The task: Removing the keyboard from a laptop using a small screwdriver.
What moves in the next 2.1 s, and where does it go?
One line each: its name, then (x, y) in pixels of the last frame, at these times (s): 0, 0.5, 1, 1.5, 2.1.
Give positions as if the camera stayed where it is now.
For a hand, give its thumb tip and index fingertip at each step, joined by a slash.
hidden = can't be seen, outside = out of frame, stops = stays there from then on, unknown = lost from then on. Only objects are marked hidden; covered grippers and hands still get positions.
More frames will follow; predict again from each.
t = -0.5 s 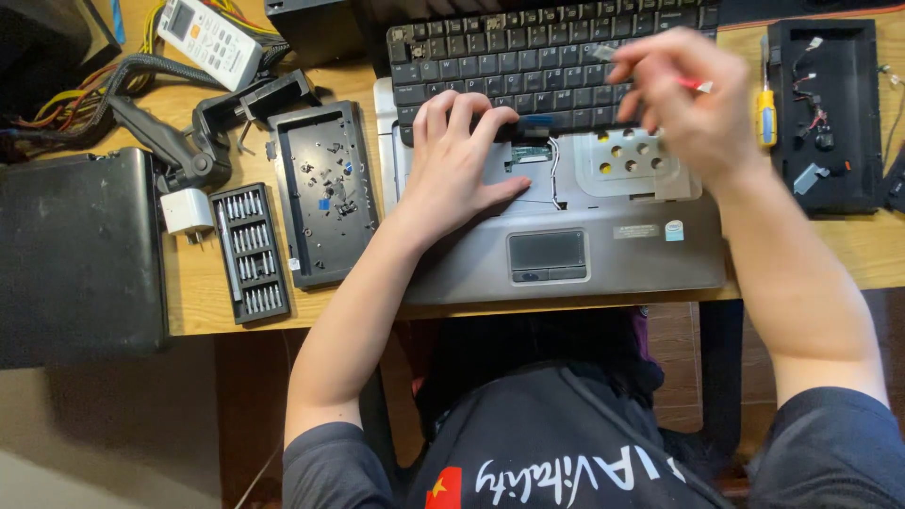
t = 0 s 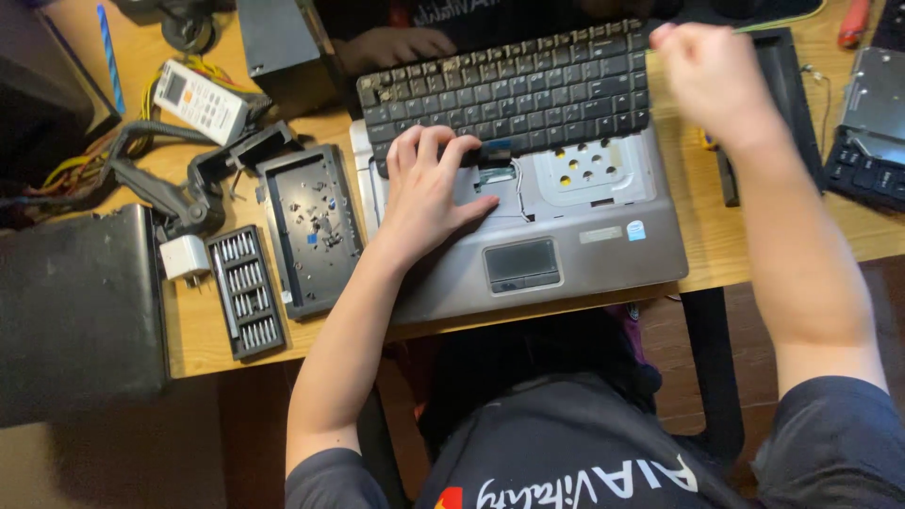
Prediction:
black laptop keyboard: (505, 96) (520, 91) (535, 148) (530, 219) (767, 122)
small red-handled screwdriver: (645, 71) (682, 49) (756, 137) hidden hidden
left hand: (493, 202)/(474, 143) (491, 197)/(477, 147) (435, 209)/(404, 178) (396, 258)/(392, 226) (463, 266)/(461, 239)
right hand: (662, 35)/(665, 59) (653, 44)/(652, 55) (725, 108)/(707, 113) (685, 171)/(666, 154) outside

